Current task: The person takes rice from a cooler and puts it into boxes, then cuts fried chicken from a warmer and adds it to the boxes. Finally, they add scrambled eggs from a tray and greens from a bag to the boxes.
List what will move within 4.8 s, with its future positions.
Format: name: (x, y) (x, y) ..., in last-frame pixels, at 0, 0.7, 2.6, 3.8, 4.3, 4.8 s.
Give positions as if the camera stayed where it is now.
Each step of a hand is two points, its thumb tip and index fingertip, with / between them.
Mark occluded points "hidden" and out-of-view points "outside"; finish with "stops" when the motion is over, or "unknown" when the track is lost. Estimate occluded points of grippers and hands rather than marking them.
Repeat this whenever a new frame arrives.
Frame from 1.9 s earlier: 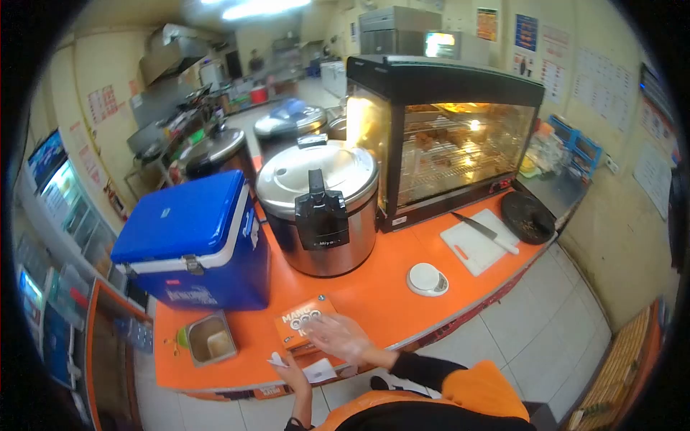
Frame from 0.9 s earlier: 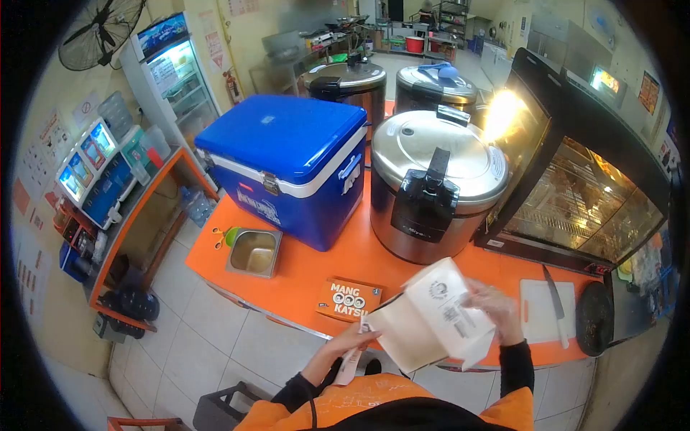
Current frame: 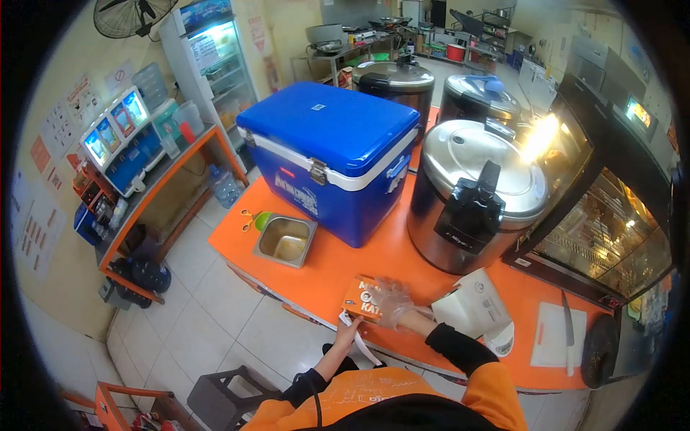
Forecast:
orange and white takeaway box: (369, 300) (355, 277) (362, 284) stops
white paper receipt: (358, 338) (237, 136) hidden (215, 177) (435, 345) (535, 368)
blue cooler lid: (329, 125) (317, 125) (367, 63) (342, 126) stops
paper-wrapped rice ball: hidden hidden (313, 169) (348, 278) hidden hidden
paper-wrapped rice ball: hidden hidden hidden (383, 291) (462, 318) (519, 325)
left hand: (362, 318)/(353, 312) (248, 138)/(248, 120) (290, 22)/(289, 19) (222, 161)/(220, 145) (435, 337)/(456, 300) (540, 366)/(541, 355)
right hand: (374, 316)/(372, 286) (375, 259)/(379, 250) (313, 161)/(315, 169) (389, 295)/(402, 289) (465, 321)/(469, 314) (626, 302)/(629, 295)

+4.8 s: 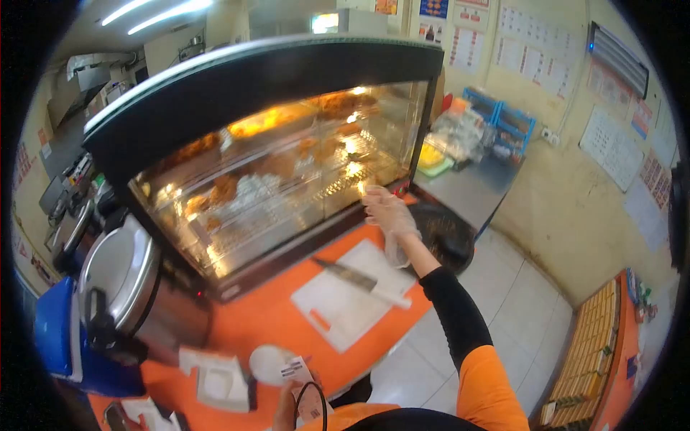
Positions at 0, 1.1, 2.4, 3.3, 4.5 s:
white paper receipt: (303, 388) (406, 302) (389, 311) (388, 318) (379, 327)
sliding glass warmer door: (350, 145) (246, 207) stops
left hand: (298, 388)/(305, 364) (398, 292)/(376, 291) (382, 308)/(362, 307) (379, 315)/(361, 313) (369, 322)/(352, 316)
right hand: (368, 205)/(366, 194) (400, 116)/(397, 111) (355, 93)/(356, 91) (367, 87)/(370, 84) (395, 99)/(393, 101)

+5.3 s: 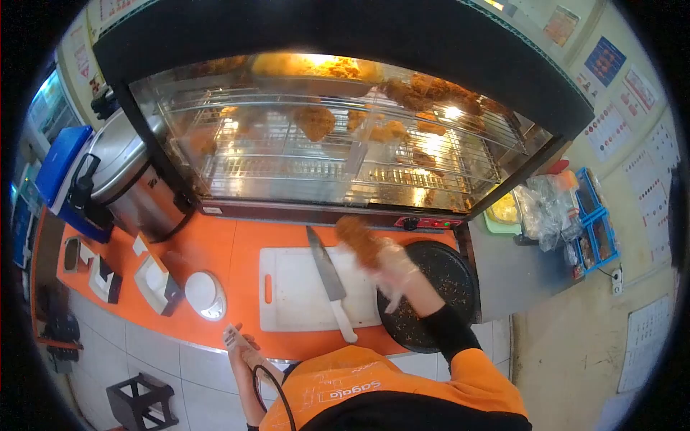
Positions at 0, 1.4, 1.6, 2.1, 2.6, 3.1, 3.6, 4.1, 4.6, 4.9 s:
white paper receipt: (252, 357) (257, 335) (258, 336) (259, 337) (262, 337) (262, 336) (262, 335) (254, 337) (233, 363) (223, 352)
fried chicken cutlet: (359, 241) (305, 298) stops
fried chicken cutlet: hidden (466, 149) (455, 172) (473, 128) (471, 98) hidden hidden hidden hidden hidden
fried chicken cutlet: hidden hidden hidden hidden hidden (427, 90) (444, 98) (321, 260) (292, 277) (309, 266)
left hand: (243, 347)/(238, 325) (261, 336)/(250, 324) (263, 337)/(251, 325) (263, 337)/(254, 324) (265, 338)/(255, 323) (265, 339)/(254, 324) (265, 340)/(253, 326) (260, 339)/(249, 329) (237, 368)/(230, 355) (227, 356)/(222, 342)
right hand: (362, 250)/(351, 248) (477, 177)/(477, 161) (477, 194)/(471, 179) (487, 155)/(491, 139) (458, 93)/(460, 86) (412, 100)/(426, 77) (463, 96)/(467, 104) (332, 270)/(330, 255) (301, 281)/(290, 271) (310, 280)/(299, 269)

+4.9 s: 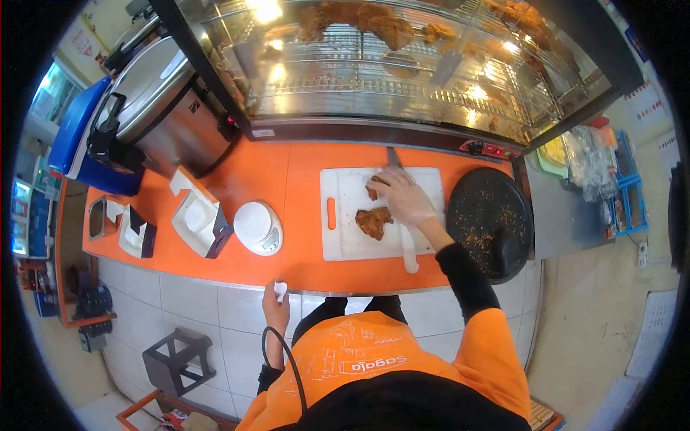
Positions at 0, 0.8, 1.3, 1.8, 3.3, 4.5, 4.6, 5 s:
white paper receipt: (280, 291) (294, 274) (287, 281) (302, 263) (341, 176) (334, 186) (337, 180) (340, 178)
white-handled kitchen knife: (402, 210) (402, 210) (407, 209) (412, 206) (391, 218) (382, 236) (390, 230) (389, 221)
left hand: (285, 294)/(280, 279) (299, 279)/(295, 261) (292, 282)/(288, 267) (306, 266)/(304, 251) (358, 178)/(361, 165) (351, 189)/(356, 176) (356, 181)/(358, 168) (356, 182)/(360, 169)
right hand: (385, 200)/(372, 187) (383, 217)/(381, 208) (407, 223)/(405, 218) (391, 231)/(388, 217) (401, 234)/(403, 233) (389, 248)/(390, 247) (400, 242)/(401, 240) (400, 237)/(400, 235)

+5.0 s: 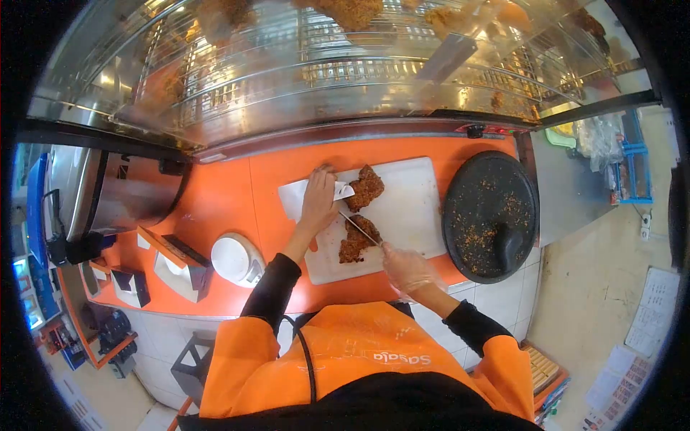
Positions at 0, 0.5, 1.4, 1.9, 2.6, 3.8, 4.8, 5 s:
white paper receipt: (312, 195) (308, 191) (314, 189) (259, 258) (265, 282) (257, 291) (295, 302) (305, 302)
white-handled kitchen knife: (375, 242) (383, 236) (380, 237) (368, 234) (406, 231) (414, 220) stops
fried chicken cutlet: (359, 238) (359, 238) (359, 238) (359, 238) (359, 238) (361, 238) (395, 231) (502, 125)
left hand: (331, 196)/(334, 180) (333, 184)/(330, 171) (336, 186)/(336, 172) (257, 249)/(255, 243) (260, 276)/(257, 268) (253, 286)/(248, 278) (294, 295)/(288, 285) (313, 301)/(308, 292)
right hand: (390, 259)/(389, 253) (400, 251)/(399, 244) (394, 252)/(394, 244) (394, 269)/(395, 253) (409, 264)/(413, 244) (370, 230)/(379, 219) (392, 239)/(393, 218) (493, 134)/(501, 113)

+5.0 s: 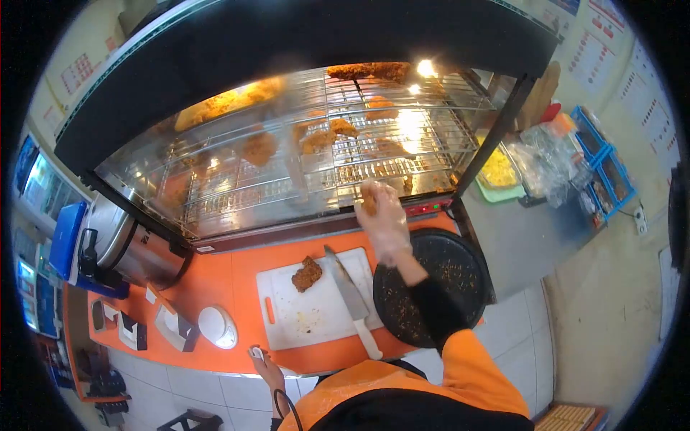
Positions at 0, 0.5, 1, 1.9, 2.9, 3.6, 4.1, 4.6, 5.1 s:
white paper receipt: (258, 354) (291, 379) (295, 356) (289, 366) stops
fried chicken cutlet: (370, 201) (347, 168) (350, 166) (354, 161) stops
fried chicken cutlet: hidden hidden hidden hidden (434, 99) (380, 223) (400, 69) hidden hidden
left hand: (264, 355)/(260, 346) (292, 380)/(284, 370) (299, 360)/(287, 350) stops
right hand: (359, 210)/(365, 193) (340, 174)/(348, 163) (347, 168)/(344, 160) (391, 65)/(402, 55) (456, 111)/(460, 98) (416, 215)/(407, 206) (423, 72)/(429, 63) (456, 66)/(458, 57) (455, 112)/(446, 95)

